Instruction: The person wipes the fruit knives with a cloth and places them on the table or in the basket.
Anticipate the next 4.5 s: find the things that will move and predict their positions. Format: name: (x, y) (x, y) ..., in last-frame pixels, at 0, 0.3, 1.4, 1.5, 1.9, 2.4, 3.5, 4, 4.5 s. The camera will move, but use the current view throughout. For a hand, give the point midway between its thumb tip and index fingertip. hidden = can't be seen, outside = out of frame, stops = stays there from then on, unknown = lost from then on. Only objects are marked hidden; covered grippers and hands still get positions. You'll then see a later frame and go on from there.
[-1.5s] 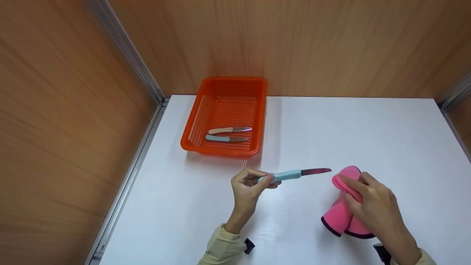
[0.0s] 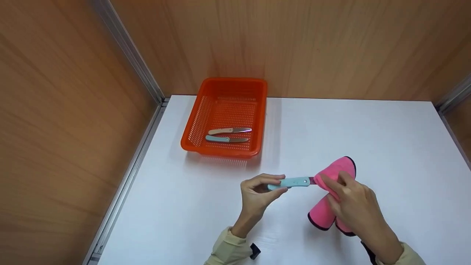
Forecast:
light blue handled fruit knife: (304, 181) (301, 181) (301, 179) (302, 179) (299, 180) (298, 180) (299, 177) (300, 179) (295, 179)
pink cloth with black trim: (333, 195) (335, 201) (336, 196) (331, 195) (326, 193) (325, 197) (329, 194) (322, 195) (329, 199)
left hand: (280, 186) (276, 186) (277, 184) (278, 184) (279, 184) (274, 184) (274, 182) (276, 184) (269, 184)
right hand: (324, 187) (330, 186) (332, 179) (327, 180) (313, 185) (320, 183) (325, 178) (314, 184) (324, 183)

